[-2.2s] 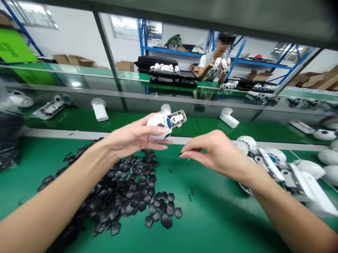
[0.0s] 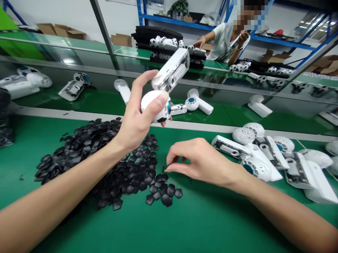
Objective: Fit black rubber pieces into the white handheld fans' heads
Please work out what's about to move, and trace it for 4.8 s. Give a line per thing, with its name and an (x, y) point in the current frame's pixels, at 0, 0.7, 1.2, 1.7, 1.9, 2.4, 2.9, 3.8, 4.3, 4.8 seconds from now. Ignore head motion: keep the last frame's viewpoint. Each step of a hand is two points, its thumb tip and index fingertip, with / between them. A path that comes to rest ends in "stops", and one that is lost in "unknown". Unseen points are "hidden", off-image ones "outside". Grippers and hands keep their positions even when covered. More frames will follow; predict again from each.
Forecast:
white handheld fan: (163, 87) (170, 94) (188, 117) (193, 130) (194, 122) (197, 104) stops
white handheld fan: (123, 90) (123, 90) (123, 90) (123, 90) (123, 90) (158, 96) (157, 83) (163, 121) (163, 122) (166, 122)
black pentagonal rubber piece: (165, 169) (180, 129) hidden hidden hidden hidden hidden hidden hidden hidden
black pentagonal rubber piece: hidden hidden hidden hidden hidden hidden hidden (168, 168) (184, 118) (177, 122)
left hand: (169, 94)/(158, 75) (175, 105)/(165, 91) (177, 121)/(179, 105) (184, 132)/(195, 115) (180, 127)/(189, 107) (165, 83)/(159, 82) (164, 77)/(162, 84) (186, 110)/(173, 105) (177, 102)/(173, 103) (196, 128)/(175, 107)
right hand: (167, 168)/(170, 171) (177, 132)/(183, 135) (171, 145)/(175, 125) (188, 148)/(175, 151) (173, 149)/(173, 133) (173, 131)/(177, 134) (169, 161)/(167, 164) (180, 175)/(173, 186) (182, 116)/(186, 118) (176, 123)/(176, 125)

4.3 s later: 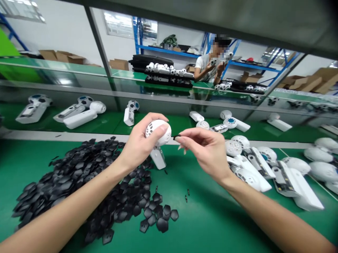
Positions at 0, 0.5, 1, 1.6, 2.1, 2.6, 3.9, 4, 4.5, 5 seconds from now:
white handheld fan: (158, 142) (161, 142) (158, 143) (156, 140) (153, 141) (151, 143) (164, 161) (164, 162) (163, 165) (162, 163)
black pentagonal rubber piece: (176, 138) (170, 142) (166, 138) (162, 135) (159, 135) (158, 137) (157, 135) (157, 135) (158, 137) (162, 141)
black pentagonal rubber piece: (174, 214) (174, 214) (174, 214) (176, 216) (169, 155) (169, 163) (159, 149) (159, 151) (160, 154) hidden
left hand: (169, 124)/(166, 124) (187, 146)/(168, 128) (180, 140)/(168, 128) (176, 138)/(164, 123) (170, 137)/(164, 124) (169, 141)/(164, 124) (165, 117)/(159, 130) (165, 117)/(158, 131) (163, 118)/(160, 133) (162, 120)/(163, 135)
right hand: (174, 137)/(178, 138) (169, 144)/(169, 144) (180, 157)/(175, 160) (178, 220)/(179, 218) (166, 158)/(172, 161) (182, 169)/(174, 177) (159, 148)/(165, 155) (160, 150)/(165, 157) (156, 156)/(165, 162) (150, 160)/(176, 150)

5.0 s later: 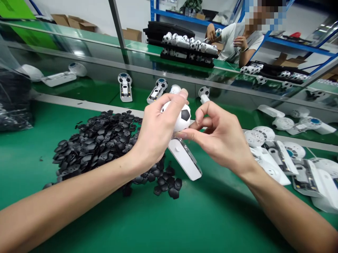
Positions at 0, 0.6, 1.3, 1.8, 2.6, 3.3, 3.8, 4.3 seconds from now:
white handheld fan: (182, 138) (181, 129) (164, 107) (165, 106) (166, 103) (176, 117) (170, 121) (166, 99)
black pentagonal rubber piece: (185, 115) (181, 101) hidden hidden hidden hidden hidden hidden
black pentagonal rubber piece: hidden hidden hidden (165, 153) (192, 106) (195, 122) hidden hidden
left hand: (188, 89)/(186, 108) (183, 66)/(182, 95) (183, 82)/(176, 91) (179, 86)/(172, 93) (176, 77)/(172, 100) (190, 125)/(196, 114) (196, 127)/(194, 126) (166, 58)/(160, 92)
right hand: (172, 131)/(199, 126) (177, 118)/(198, 112) (161, 155)/(159, 154) (162, 156)/(167, 155) (188, 105)/(188, 108) (186, 130)/(196, 129) (175, 136)/(192, 120) (174, 165)/(173, 163)

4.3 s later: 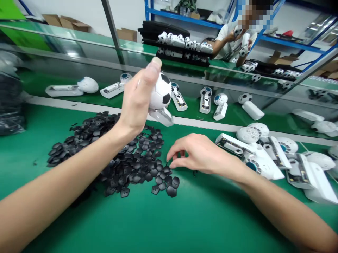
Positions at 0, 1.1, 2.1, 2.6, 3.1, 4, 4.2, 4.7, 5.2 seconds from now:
white handheld fan: (161, 98) (151, 107) (162, 103) (183, 77) (178, 75) (200, 72) (194, 81) (183, 76) (173, 76)
black pentagonal rubber piece: hidden (176, 149) (187, 119) (197, 109) (203, 104) (186, 114) (180, 116) hidden hidden
left hand: (159, 57)/(154, 91) (168, 71)/(164, 104) (175, 88)/(159, 116) (188, 111)/(179, 92) (186, 112)/(176, 90) (178, 101)/(187, 104) (188, 116)/(184, 108) (180, 97)/(175, 92) (179, 91)/(170, 84)
right hand: (171, 164)/(170, 162) (173, 154)/(172, 153) (184, 118)/(187, 121) (195, 106)/(195, 106) (199, 102)/(201, 107) (179, 117)/(188, 120) (179, 121)/(181, 123) (176, 143)/(177, 150) (170, 173)/(171, 170)

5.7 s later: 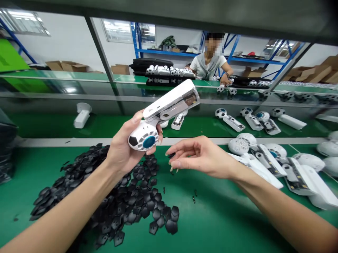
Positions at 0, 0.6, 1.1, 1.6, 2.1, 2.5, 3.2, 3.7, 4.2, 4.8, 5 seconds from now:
white handheld fan: (158, 118) (190, 127) (200, 134) (206, 145) (171, 107) (168, 106) stops
white handheld fan: (130, 126) (130, 126) (130, 126) (130, 126) (130, 126) (192, 124) (146, 134) (132, 152) (146, 146) (174, 145) (176, 145)
black pentagonal rubber piece: (172, 155) (174, 142) hidden hidden hidden hidden hidden hidden hidden hidden hidden
black pentagonal rubber piece: hidden hidden hidden hidden hidden hidden hidden (160, 190) (169, 151) (175, 142) (175, 144)
left hand: (149, 116)/(154, 112) (172, 136)/(156, 133) (170, 139)/(162, 139) (183, 150)/(169, 150) (166, 103)/(156, 107) (191, 124)/(187, 122) (159, 109)/(154, 114) (164, 120)/(160, 122) (173, 131)/(163, 119) (173, 124)/(172, 127) (174, 125)/(172, 127)
right hand: (167, 167)/(166, 160) (169, 150)/(176, 145) (170, 150)/(168, 151) (168, 172)/(168, 159) (160, 160)/(166, 156) (182, 147)/(184, 151) (162, 198)/(160, 194) (170, 188)/(165, 193) (172, 152)/(169, 155) (176, 145)/(177, 142) (177, 144)/(177, 144)

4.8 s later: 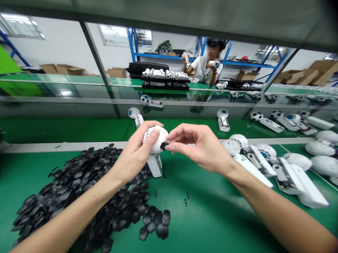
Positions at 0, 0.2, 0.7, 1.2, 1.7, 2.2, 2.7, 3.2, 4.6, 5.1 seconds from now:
white handheld fan: (155, 149) (156, 149) (154, 149) (149, 148) (148, 149) (146, 148) (143, 148) (146, 153) (161, 176) (141, 147)
black pentagonal rubber piece: (164, 145) (164, 147) (161, 146) (156, 140) (155, 140) (153, 138) (149, 134) hidden hidden (142, 130)
black pentagonal rubber piece: hidden hidden hidden hidden hidden (156, 206) (157, 168) (162, 144) hidden hidden
left hand: (162, 127)/(163, 130) (163, 128)/(163, 130) (176, 146)/(161, 131) (167, 137)/(157, 128) (168, 138)/(156, 129) (164, 136)/(154, 127) (160, 131)/(150, 127) (157, 129)/(150, 129) (167, 141)/(161, 146) (162, 125)/(148, 125)
right hand: (165, 148)/(166, 145) (167, 147)/(166, 147) (162, 150)/(167, 144) (158, 204)/(158, 207) (155, 214)/(158, 212) (155, 210)/(159, 208) (156, 168)/(156, 172) (164, 147)/(160, 146) (148, 166)/(170, 152) (168, 154)/(178, 161)

